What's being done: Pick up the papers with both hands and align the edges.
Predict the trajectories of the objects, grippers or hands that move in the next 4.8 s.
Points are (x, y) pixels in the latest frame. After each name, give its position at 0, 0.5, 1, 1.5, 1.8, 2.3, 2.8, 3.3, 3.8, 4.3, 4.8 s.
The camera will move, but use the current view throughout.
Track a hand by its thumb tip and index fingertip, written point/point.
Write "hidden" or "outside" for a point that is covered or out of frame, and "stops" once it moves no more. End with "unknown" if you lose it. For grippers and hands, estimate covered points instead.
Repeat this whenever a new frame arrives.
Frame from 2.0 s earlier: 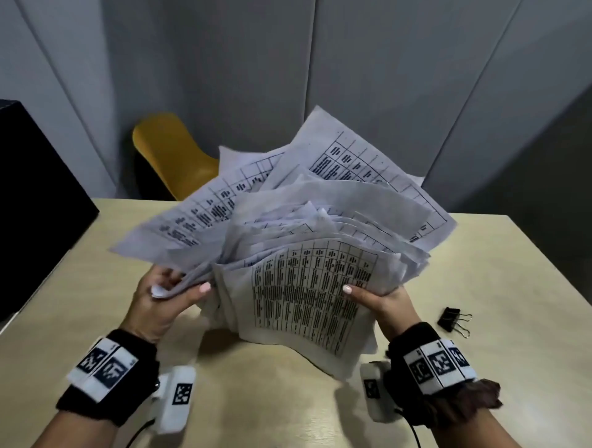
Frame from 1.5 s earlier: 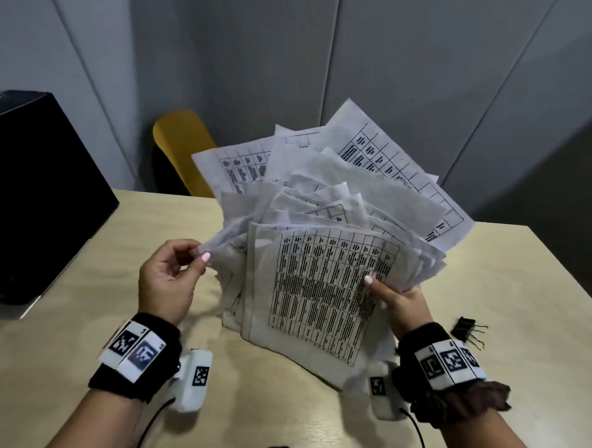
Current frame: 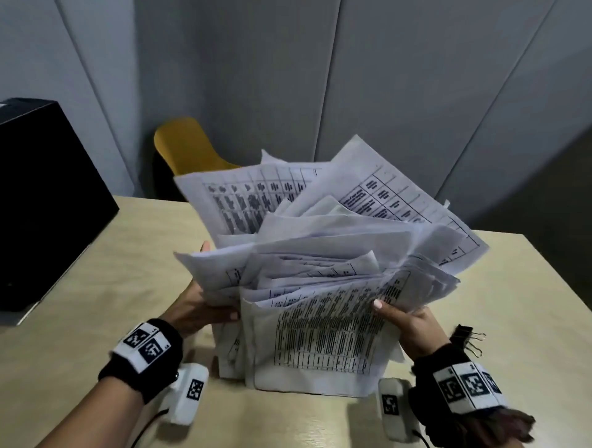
stack of printed papers: (322, 272) (332, 261) (317, 254) (311, 264) (309, 249) (313, 275) (326, 274) (325, 279) (319, 297) (322, 278) (320, 284)
left hand: (236, 351)/(236, 274) (273, 327)/(277, 288) (258, 289)/(256, 253) (254, 293)/(254, 260) (250, 275)/(246, 261) (250, 305)/(249, 257) (223, 287)/(221, 276) (220, 244)/(227, 241) (325, 245)/(336, 243) (247, 302)/(170, 200) (249, 312)/(247, 266)
right hand: (373, 305)/(366, 296) (370, 294)/(371, 285) (355, 323)/(363, 283) (350, 304)/(356, 283) (351, 304)/(361, 283) (361, 309)/(370, 277) (374, 304)/(371, 283) (368, 308)/(368, 283) (347, 306)/(352, 295) (371, 297)/(379, 284) (378, 314)/(374, 291)

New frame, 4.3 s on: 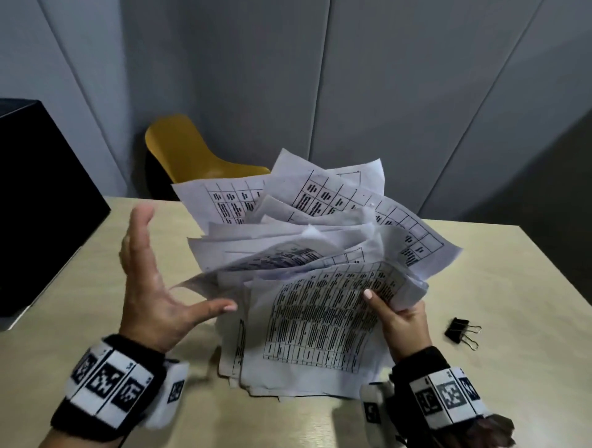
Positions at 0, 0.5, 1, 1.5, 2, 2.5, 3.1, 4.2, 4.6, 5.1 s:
stack of printed papers: (314, 275) (311, 282) (316, 253) (304, 270) (307, 278) (310, 269) (304, 273) (306, 271) (302, 275) (299, 276)
left hand: (234, 303)/(153, 199) (237, 313)/(237, 265) (259, 272)/(245, 242) (259, 296)/(239, 257) (258, 301)/(251, 272) (263, 281)/(268, 263) (260, 302)/(222, 240) (267, 278)/(225, 234) (248, 271)/(202, 233) (256, 270)/(232, 237)
right hand: (364, 293)/(372, 280) (370, 311)/(367, 287) (357, 303)/(364, 284) (356, 307)/(379, 265) (366, 308)/(387, 269) (345, 293)/(351, 275) (347, 295)/(392, 236) (354, 277)/(438, 224) (348, 277)/(369, 234) (341, 269)/(366, 220)

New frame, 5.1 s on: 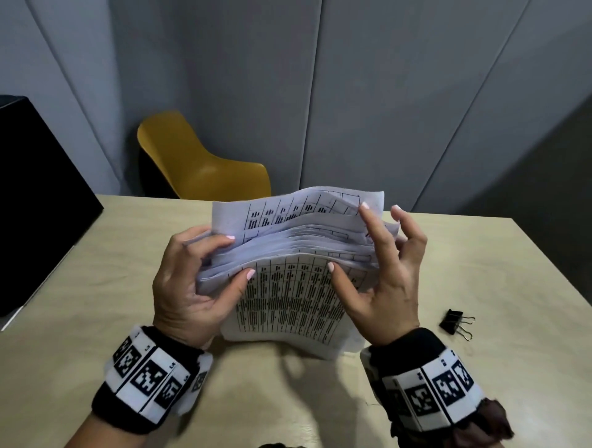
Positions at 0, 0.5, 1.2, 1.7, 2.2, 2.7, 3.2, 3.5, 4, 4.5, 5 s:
stack of printed papers: (294, 271) (291, 283) (291, 291) (292, 299) (290, 322) (305, 268) (303, 293) (302, 293) (302, 298) (295, 291) (299, 278)
left hand: (251, 265)/(226, 233) (249, 278)/(195, 197) (244, 267)/(217, 214) (235, 270)/(233, 238) (245, 282)/(214, 232) (265, 278)/(261, 256) (263, 285)/(239, 250) (263, 297)/(227, 243) (267, 298)/(230, 240) (236, 272)/(226, 257) (246, 254)/(245, 213)
right hand: (336, 262)/(360, 213) (341, 271)/(400, 204) (336, 271)/(362, 218) (351, 275)/(357, 244) (338, 307)/(340, 284) (340, 280)/(348, 263) (342, 279)/(372, 248) (392, 243)/(382, 239) (389, 241)/(376, 248) (346, 278)/(360, 246) (349, 270)/(379, 222)

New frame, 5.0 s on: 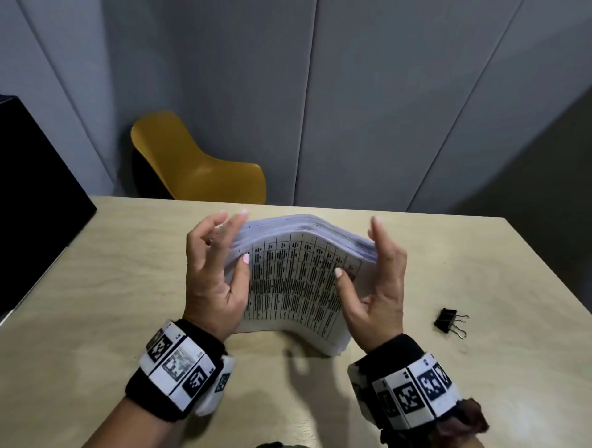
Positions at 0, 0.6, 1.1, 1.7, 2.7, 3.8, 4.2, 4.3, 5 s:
stack of printed papers: (294, 277) (293, 283) (292, 288) (293, 295) (292, 301) (297, 300) (292, 301) (289, 301) (298, 298)
left hand: (241, 254)/(240, 213) (240, 261)/(231, 214) (245, 269)/(211, 217) (245, 282)/(230, 236) (248, 286)/(226, 278) (232, 283)/(215, 268) (216, 254)/(216, 248) (214, 250)/(214, 243) (253, 262)/(262, 251)
right hand: (344, 269)/(373, 221) (347, 269)/(360, 227) (341, 277)/(375, 227) (338, 282)/(346, 266) (347, 292)/(343, 278) (351, 284)/(348, 276) (351, 282)/(346, 268) (347, 282)/(341, 268) (347, 278)/(348, 264)

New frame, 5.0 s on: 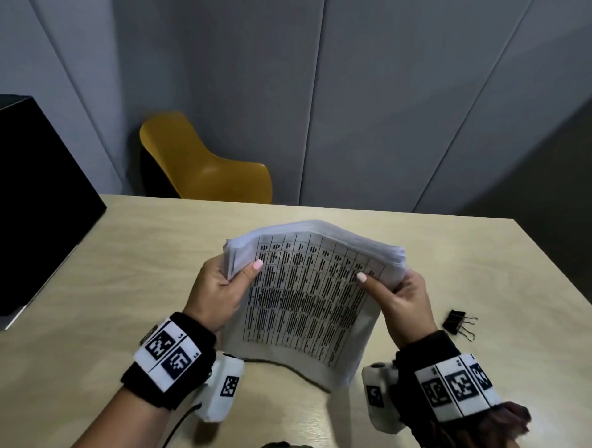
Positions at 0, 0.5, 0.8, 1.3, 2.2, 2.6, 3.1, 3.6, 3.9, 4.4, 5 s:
stack of printed papers: (307, 297) (301, 288) (302, 291) (302, 292) (304, 291) (309, 297) (305, 299) (314, 306) (316, 308) (312, 296) (300, 268)
left hand: (263, 261)/(272, 250) (236, 252)/(231, 222) (233, 258)/(243, 223) (234, 253)/(235, 248) (261, 278)/(258, 266) (267, 281)/(258, 257) (250, 270)/(260, 236) (274, 303)/(273, 261) (273, 295)/(279, 278) (270, 294)/(274, 285) (242, 296)/(239, 264)
right hand: (356, 278)/(357, 264) (370, 268)/(383, 236) (372, 277)/(372, 231) (378, 267)/(379, 244) (345, 289)/(346, 271) (343, 292)/(350, 273) (359, 277)/(361, 242) (366, 275)/(399, 234) (348, 306)/(355, 287) (339, 307)/(345, 289) (365, 315)/(354, 304)

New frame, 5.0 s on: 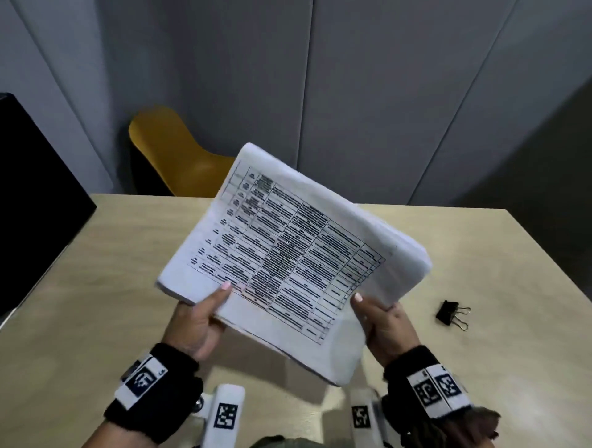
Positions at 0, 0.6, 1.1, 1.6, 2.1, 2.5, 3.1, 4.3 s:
stack of printed papers: (291, 263) (293, 302) (292, 303) (290, 297) (293, 297) (293, 294) stops
left hand: (232, 292)/(230, 260) (223, 298)/(227, 282) (206, 263)/(218, 258) (204, 253)/(217, 260) (216, 245)/(215, 252) (211, 245)/(213, 254) (214, 276)/(216, 259) (236, 284)/(235, 274)
right hand: (356, 308)/(346, 298) (352, 312)/(356, 291) (380, 278)/(389, 259) (383, 277)/(394, 265) (379, 265)/(383, 261) (377, 269)/(379, 266) (370, 282)/(367, 272) (351, 294)/(350, 282)

